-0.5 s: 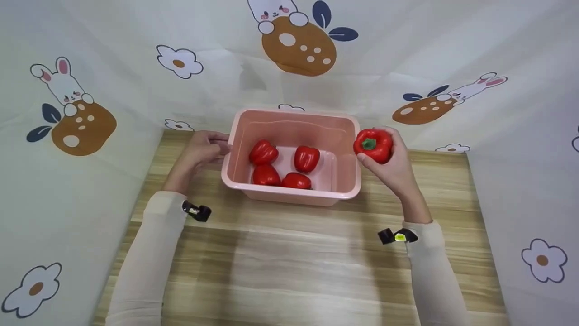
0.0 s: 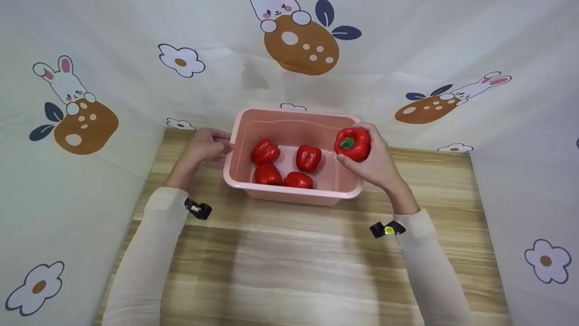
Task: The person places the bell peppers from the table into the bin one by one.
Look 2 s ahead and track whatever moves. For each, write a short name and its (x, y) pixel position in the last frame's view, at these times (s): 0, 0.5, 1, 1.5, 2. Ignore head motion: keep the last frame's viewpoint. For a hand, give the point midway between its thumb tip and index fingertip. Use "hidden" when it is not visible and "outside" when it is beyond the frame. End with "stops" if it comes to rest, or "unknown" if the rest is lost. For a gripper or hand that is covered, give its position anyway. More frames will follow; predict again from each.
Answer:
red bell pepper: (352, 144) (340, 147) (315, 165) stops
right hand: (341, 145) (328, 149) (330, 141) (347, 145) (372, 152)

